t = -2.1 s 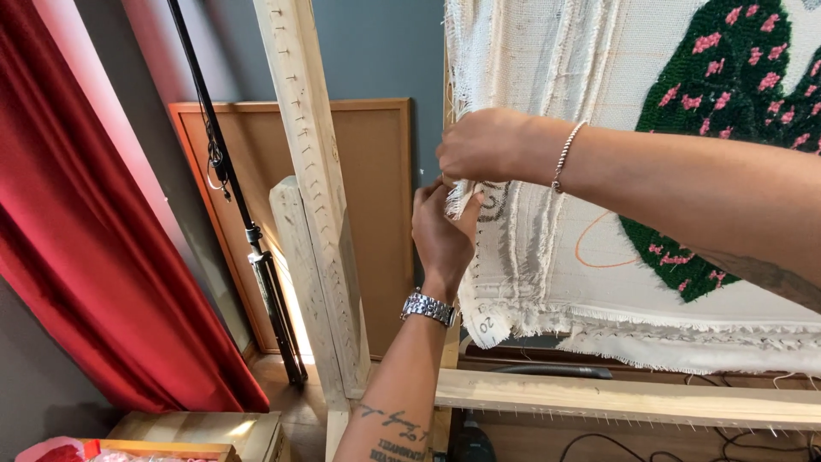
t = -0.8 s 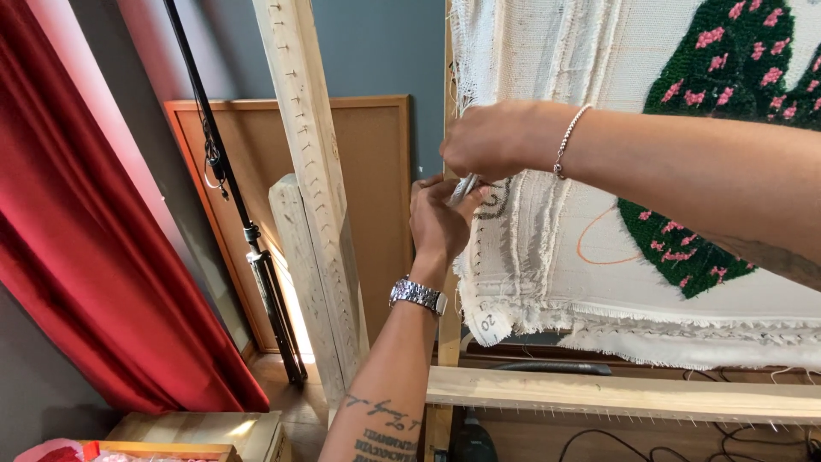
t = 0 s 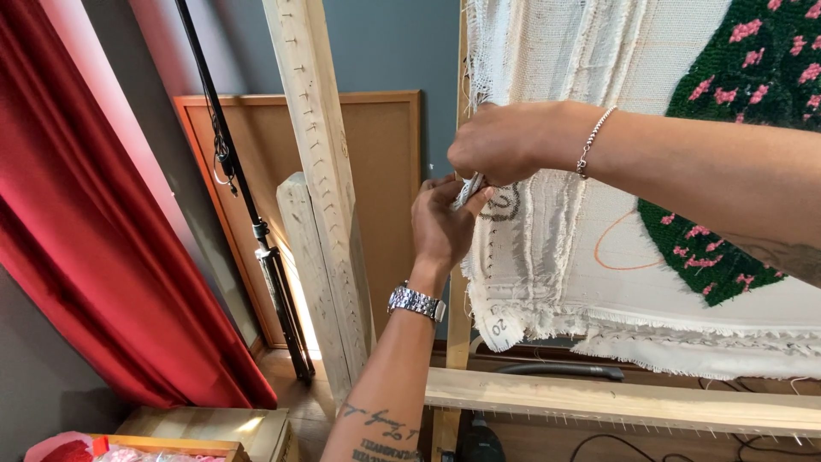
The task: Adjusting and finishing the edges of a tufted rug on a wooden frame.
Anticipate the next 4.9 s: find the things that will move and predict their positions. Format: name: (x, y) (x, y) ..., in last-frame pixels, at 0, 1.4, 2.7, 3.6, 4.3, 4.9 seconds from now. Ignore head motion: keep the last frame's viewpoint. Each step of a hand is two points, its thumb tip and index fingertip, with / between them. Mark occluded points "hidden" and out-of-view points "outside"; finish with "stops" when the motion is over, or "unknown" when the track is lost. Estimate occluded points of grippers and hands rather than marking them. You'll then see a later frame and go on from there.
white tufting cloth with green and pink leaves: (631, 205) (637, 204) (640, 200) (642, 174) (645, 176) (649, 168)
left hand: (491, 194)/(480, 187) (510, 165)/(488, 162) (496, 170)/(483, 171) (493, 165)/(475, 175) (498, 164)/(478, 175) (523, 128)/(490, 128)
right hand: (490, 178)/(495, 180) (498, 151)/(505, 138) (487, 164)/(483, 165) (511, 192)/(512, 183) (505, 194)/(508, 186) (503, 191)/(509, 180)

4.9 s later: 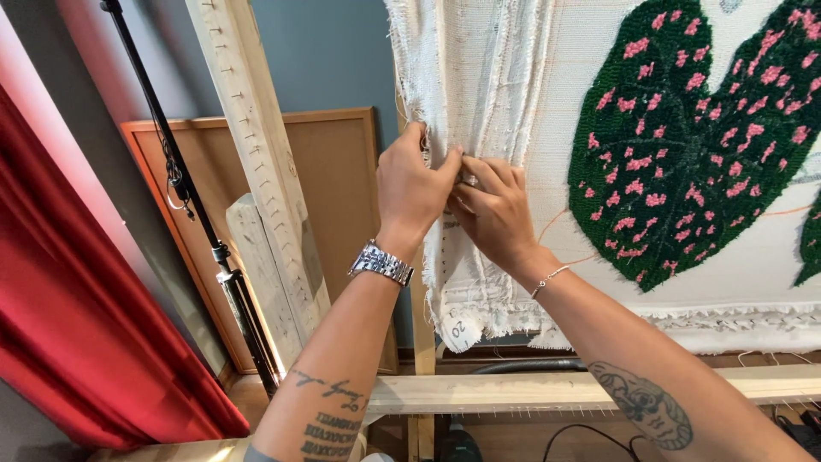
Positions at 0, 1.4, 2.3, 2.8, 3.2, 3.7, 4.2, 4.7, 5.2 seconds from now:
left hand: (458, 144)/(429, 145) (450, 145)/(432, 175) (442, 151)/(420, 176) (439, 152)/(415, 176) (438, 151)/(418, 167) (447, 138)/(426, 163) (452, 138)/(431, 163) (456, 137)/(432, 165) (449, 142)/(424, 166)
right hand: (448, 201)/(452, 190) (446, 183)/(450, 171) (447, 182)/(450, 170) (443, 186)/(446, 175) (447, 162)/(452, 153) (447, 173)/(450, 160) stops

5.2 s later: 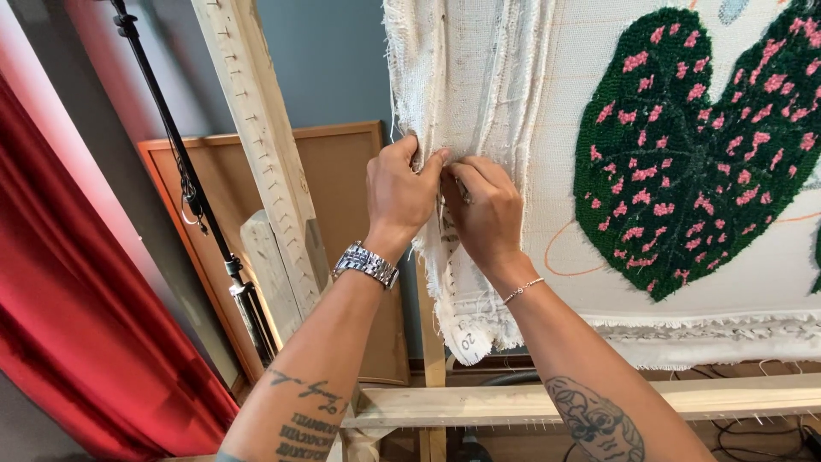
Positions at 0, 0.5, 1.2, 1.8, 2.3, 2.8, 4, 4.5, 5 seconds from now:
left hand: (446, 149)/(420, 174) (445, 149)/(420, 173) (456, 132)/(432, 162) (450, 133)/(428, 160) (441, 133)/(421, 163) (439, 129)/(416, 148) (458, 111)/(432, 135) (449, 108)/(426, 135) (440, 115)/(417, 143)
right hand: (447, 177)/(452, 168) (450, 181)/(455, 170) (445, 167)/(451, 160) (445, 162)/(451, 159) (442, 163)/(449, 156) (452, 141)/(454, 133) (449, 143)/(454, 143) (447, 140)/(452, 139) (444, 146)/(449, 139)

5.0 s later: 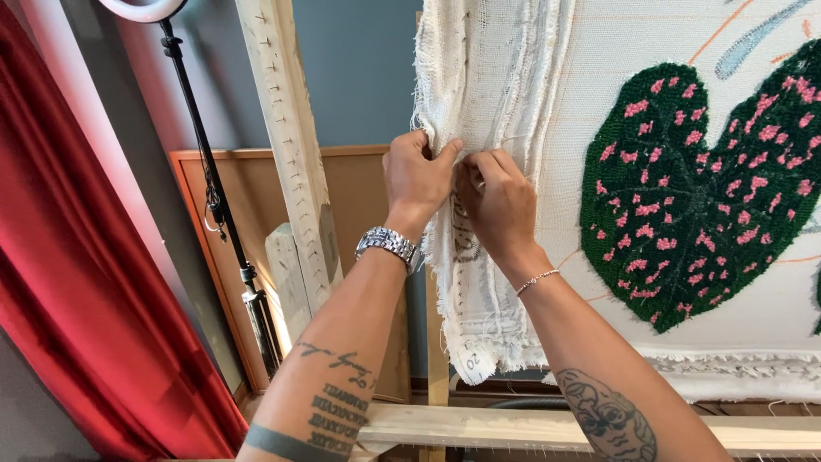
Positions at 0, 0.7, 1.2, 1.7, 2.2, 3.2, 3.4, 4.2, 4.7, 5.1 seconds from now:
white tufting cloth with green and pink leaves: (580, 216) (593, 209) (598, 178) (601, 167) stops
left hand: (459, 141)/(437, 166) (459, 139)/(446, 143) (452, 140)/(439, 147) (458, 135)/(441, 147) (438, 147)/(444, 153) (470, 136)/(463, 156) (470, 142)/(463, 162) (500, 177)/(486, 166) (464, 179)/(476, 147) (475, 168)/(477, 148)
right hand: (462, 170)/(467, 163) (471, 173)/(470, 164) (479, 128)/(478, 117) (477, 137)/(476, 128) (473, 114)/(450, 100) (473, 134)/(478, 113) (467, 128)/(482, 120) (483, 120)/(492, 105) (486, 133)/(487, 119) (481, 135)/(495, 118)

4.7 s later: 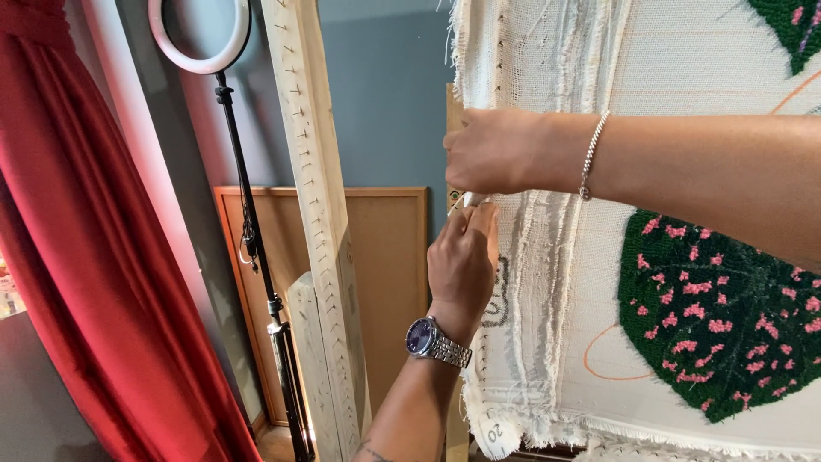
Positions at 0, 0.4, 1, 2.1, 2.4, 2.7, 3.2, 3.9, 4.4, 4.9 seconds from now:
left hand: (474, 232)/(486, 202) (484, 222)/(487, 203) (489, 218)/(484, 209) (503, 208)/(484, 202) (480, 206)/(483, 192) (485, 206)/(489, 190) (483, 208)/(484, 196) (477, 203)/(485, 189) (477, 207)/(489, 185) (485, 178)/(467, 171)
right hand: (496, 189)/(498, 176) (490, 191)/(505, 176) (483, 195)/(499, 181) (496, 171)/(485, 162) (507, 183)/(514, 155) (505, 177)/(526, 153) (503, 177)/(499, 164) (492, 169)/(498, 167) (485, 167)/(488, 157) (503, 154)/(509, 145)

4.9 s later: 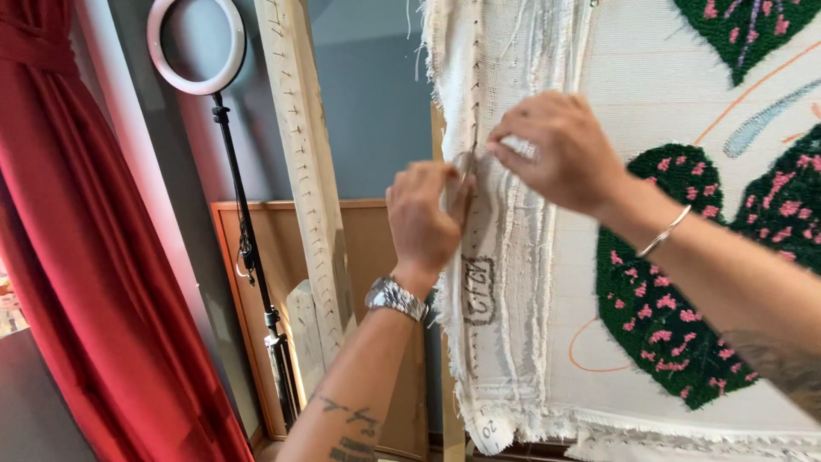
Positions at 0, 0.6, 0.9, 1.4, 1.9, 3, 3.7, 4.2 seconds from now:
left hand: (472, 179)/(456, 174) (471, 150)/(457, 178) (478, 153)/(461, 179) (488, 149)/(464, 178) (487, 153)/(465, 177) (485, 162)/(468, 183) (490, 166)/(467, 192) (490, 168)/(472, 188)
right hand: (487, 157)/(491, 149) (484, 176)/(490, 168) (484, 174)/(490, 167) (485, 174)/(492, 167) (485, 188)/(489, 179) (488, 195)/(490, 186) stops

